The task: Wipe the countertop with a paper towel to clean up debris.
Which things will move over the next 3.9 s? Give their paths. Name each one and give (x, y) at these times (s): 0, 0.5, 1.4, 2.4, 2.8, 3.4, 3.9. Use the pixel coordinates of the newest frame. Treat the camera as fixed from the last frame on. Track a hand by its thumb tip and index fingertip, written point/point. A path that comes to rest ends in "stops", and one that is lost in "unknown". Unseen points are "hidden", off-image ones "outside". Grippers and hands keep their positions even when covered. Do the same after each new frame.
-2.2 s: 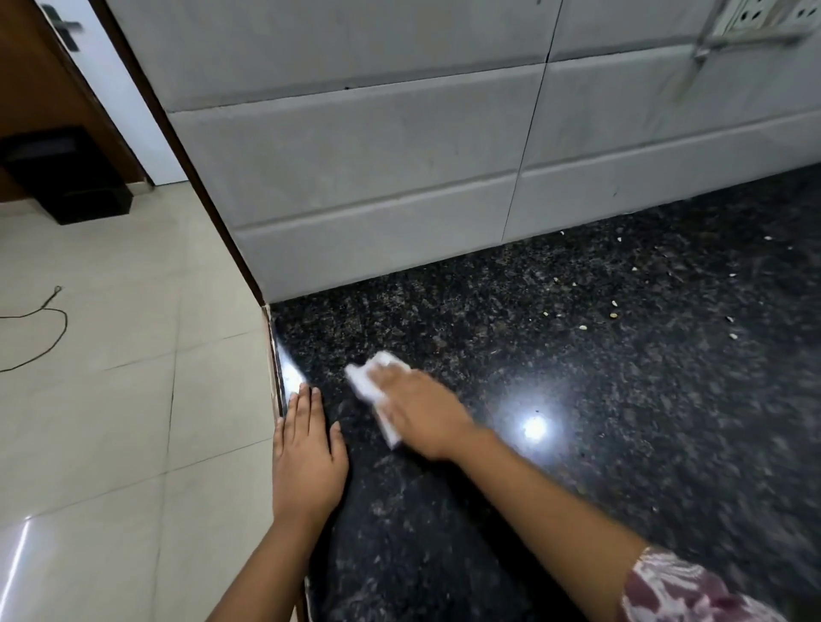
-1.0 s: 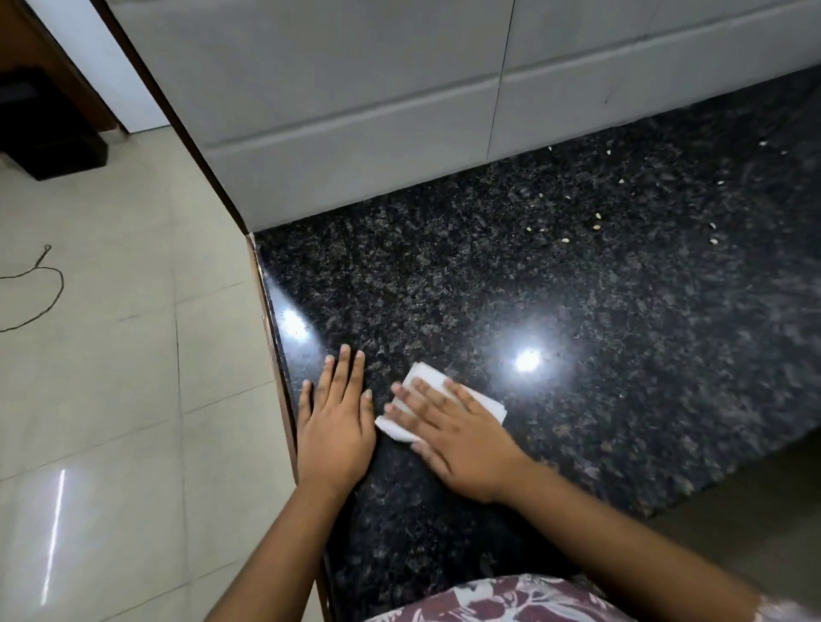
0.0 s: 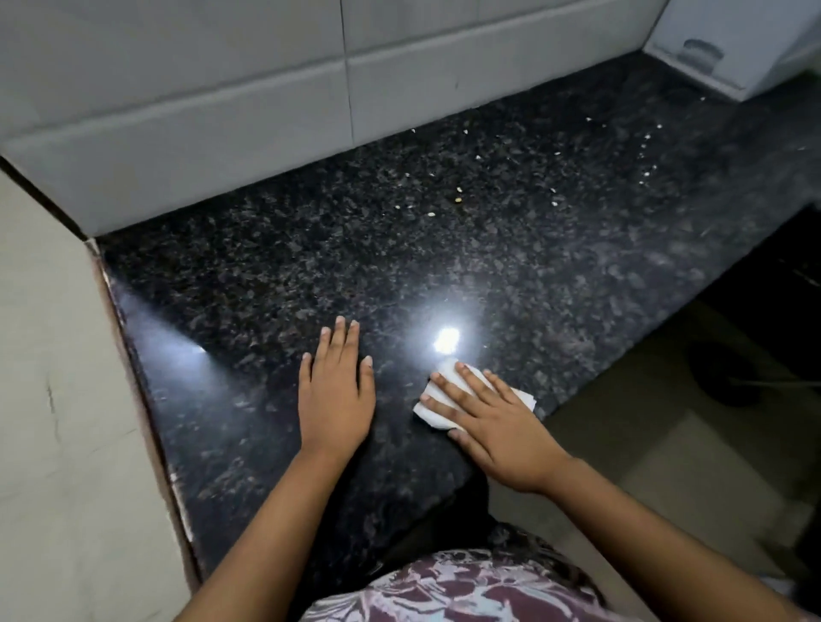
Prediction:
white folded paper towel: (464, 395) (594, 250) (509, 232) (494, 187) (322, 241) (393, 194) (257, 216)
bunch of yellowish seed crumbs: (459, 194) (459, 194) (459, 194) (502, 166) (517, 165) stops
left hand: (364, 357)/(350, 321) (383, 345)/(361, 317) (369, 346)/(343, 322) (302, 283)/(275, 269) (297, 280)/(269, 270) (296, 273)/(266, 261) (296, 278)/(269, 267)
right hand: (450, 426)/(425, 392) (586, 260)/(563, 239) (498, 240)/(478, 223) (479, 184)/(475, 166) (312, 258)/(287, 246) (379, 201)/(360, 183) (250, 232)/(225, 218)

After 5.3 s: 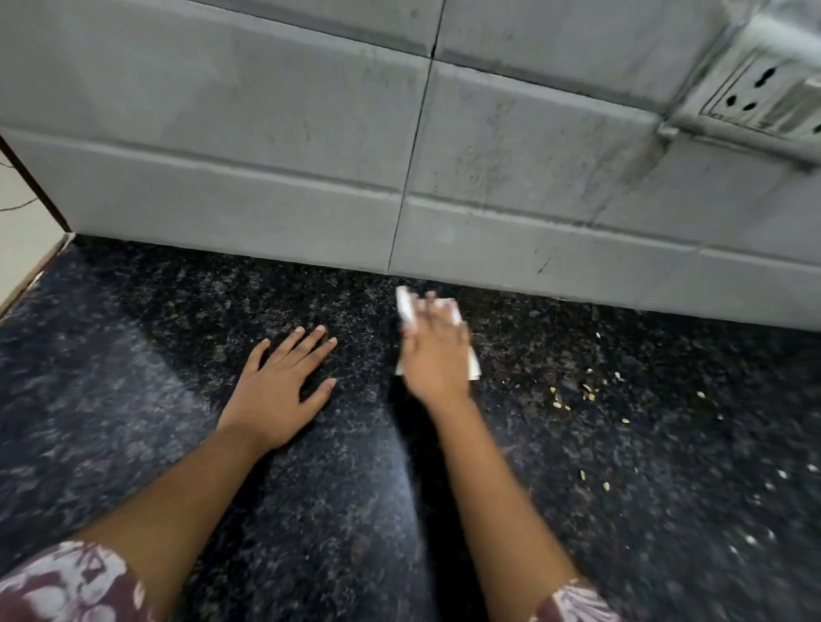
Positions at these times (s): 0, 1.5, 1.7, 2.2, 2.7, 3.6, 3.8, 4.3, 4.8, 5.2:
white folded paper towel: (434, 331) (554, 415) (431, 441) (558, 468) (592, 522) (590, 595) outside outside (807, 576) (564, 552)
left hand: (330, 379)/(334, 334) (330, 377)/(333, 334) (332, 377)/(333, 335) (337, 400)/(341, 363) (390, 510)/(392, 436) (394, 503)/(390, 441) (466, 519)/(464, 457) (501, 524)/(495, 464) (513, 533)/(499, 467) (513, 536)/(499, 467)
right hand: (415, 327)/(424, 293) (549, 412)/(564, 378) (408, 444)/(408, 392) (552, 470)/(561, 426) (568, 522)/(572, 467) (565, 603)/(571, 528) outside/(482, 591) outside (812, 593)/(806, 539) (555, 596)/(526, 540)

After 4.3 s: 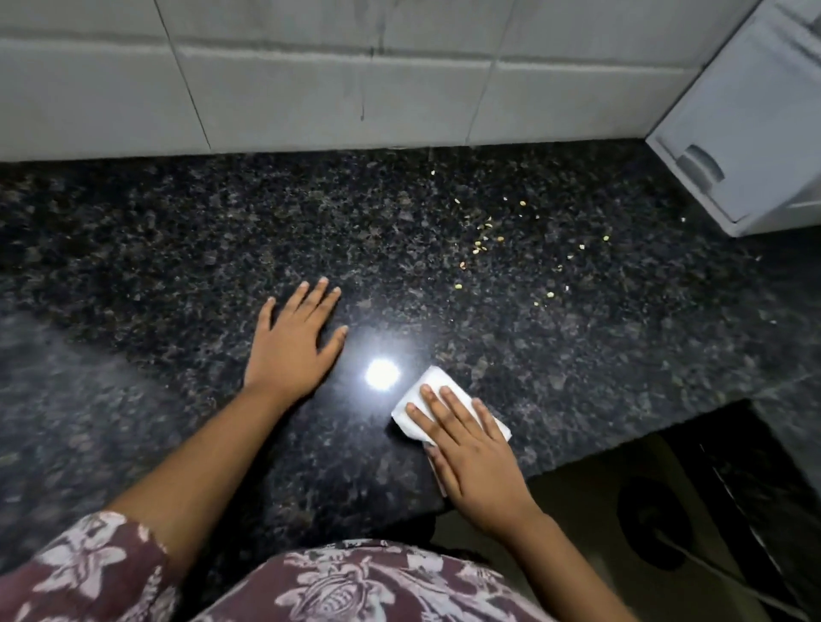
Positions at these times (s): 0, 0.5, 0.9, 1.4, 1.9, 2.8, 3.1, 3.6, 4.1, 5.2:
white folded paper towel: (446, 413) (576, 300) (394, 332) (513, 281) (444, 248) (440, 226) (477, 231) (443, 222) (343, 217) (373, 162)
bunch of yellowish seed crumbs: (486, 240) (486, 240) (486, 240) (490, 241) (489, 240) (555, 239) stops
left hand: (341, 326)/(333, 286) (345, 325)/(336, 287) (343, 326)/(335, 286) (342, 323)/(335, 285) (342, 323)/(336, 285) (342, 321)/(335, 284) (342, 323)/(334, 286) (315, 261)/(311, 243) (305, 244)/(288, 224) (306, 241)/(289, 216)
right hand: (430, 442)/(411, 403) (575, 307)/(578, 277) (386, 361)/(366, 334) (501, 285)/(503, 254) (429, 254)/(418, 233) (425, 231)/(417, 207) (466, 225)/(473, 199) (421, 221)/(419, 201) (329, 228)/(313, 209) (363, 169)/(351, 150)

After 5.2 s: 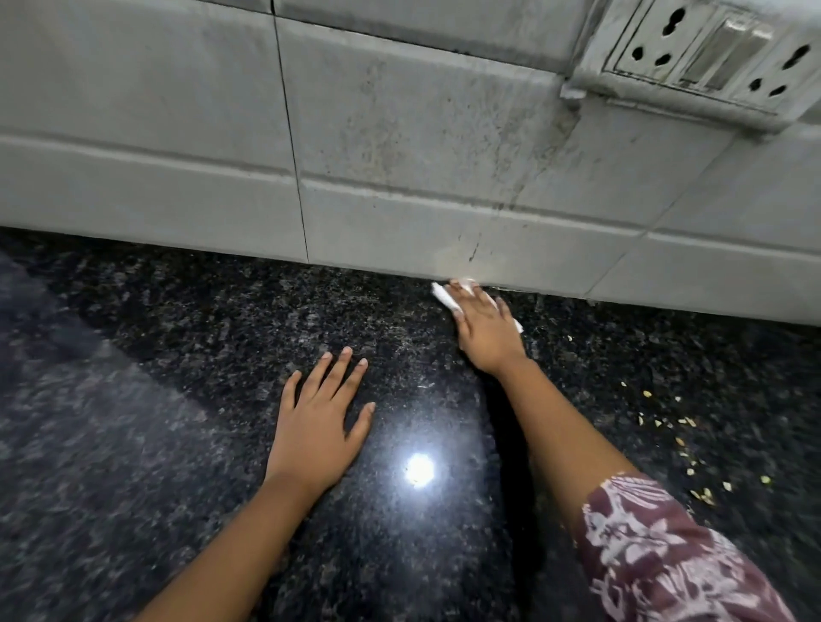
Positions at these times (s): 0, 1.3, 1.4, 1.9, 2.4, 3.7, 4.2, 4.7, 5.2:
white folded paper towel: (471, 304) (625, 352) (554, 351) (588, 386) (577, 408) outside outside (679, 552) (678, 546)
left hand: (369, 402)/(361, 358) (371, 402)/(361, 359) (371, 402)/(361, 360) (371, 403)/(360, 359) (371, 404)/(362, 356) (530, 569)/(518, 497) (596, 584)/(563, 497) (580, 570)/(556, 497) (575, 567)/(552, 498)
right hand: (457, 310)/(449, 284) (620, 347)/(636, 328) (544, 345)/(555, 314) (577, 385)/(580, 356) (567, 416)/(569, 379) outside outside (668, 579)/(637, 513) (657, 565)/(638, 504)

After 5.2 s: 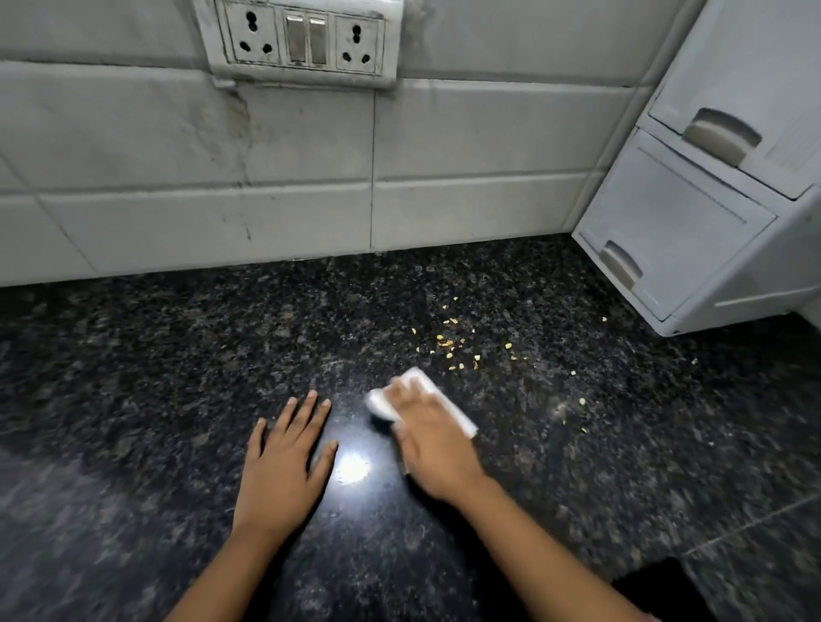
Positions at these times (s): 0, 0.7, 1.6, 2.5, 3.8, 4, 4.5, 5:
white folded paper towel: (416, 403) (517, 360) (355, 347) (344, 302) (470, 290) (519, 326) (630, 304) (596, 308)
bunch of yellowish seed crumbs: (449, 344) (547, 356) (569, 352) (569, 352) (568, 349) (576, 364) stops
left hand: (331, 441)/(325, 401) (328, 440)/(326, 395) (332, 440)/(325, 401) (292, 361)/(279, 335) (290, 359)/(278, 334) (292, 362)/(275, 337) (452, 316)/(442, 295) (459, 314)/(445, 295)
right hand: (397, 420)/(388, 384) (509, 359)/(512, 336) (338, 363)/(325, 341) (330, 311)/(320, 293) (458, 291)/(463, 272) (511, 321)/(524, 308) (633, 305)/(634, 291) (579, 305)/(575, 283)

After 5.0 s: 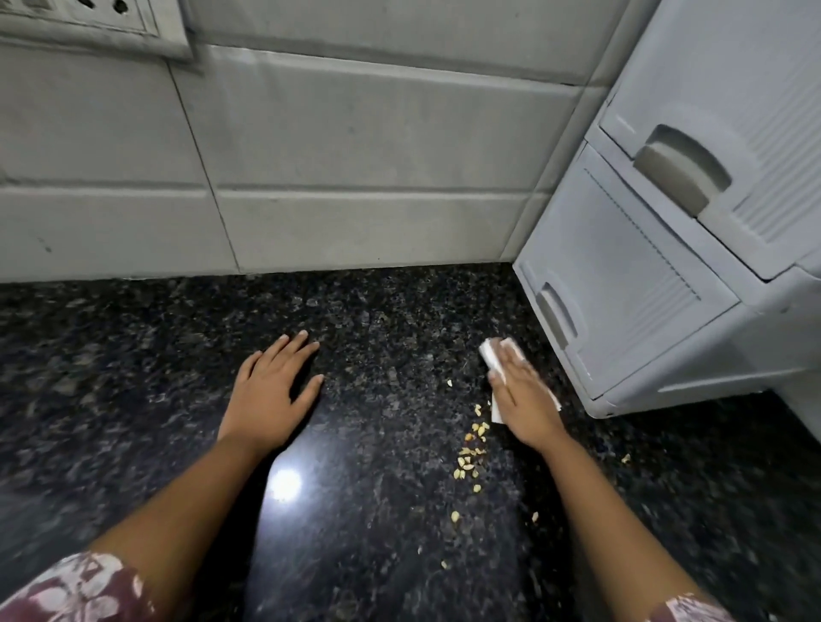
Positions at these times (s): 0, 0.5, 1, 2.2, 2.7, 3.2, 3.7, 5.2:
white folded paper towel: (511, 375) (524, 337) (470, 288) (492, 391) (458, 409) (382, 377) (466, 445) (409, 563)
bunch of yellowish seed crumbs: (471, 454) (471, 454) (471, 454) (470, 456) (465, 485) (461, 502) (461, 502) (391, 603)
left hand: (319, 375)/(316, 343) (320, 374)/(317, 342) (320, 372)/(317, 338) (315, 381)/(312, 354) (303, 506)/(288, 451) stops
right hand: (488, 370)/(491, 338) (509, 332)/(522, 311) (452, 277)/(463, 261) (480, 399)/(472, 363) (438, 424)/(429, 386) (377, 381)/(359, 358) (479, 456)/(456, 424) (409, 569)/(387, 536)

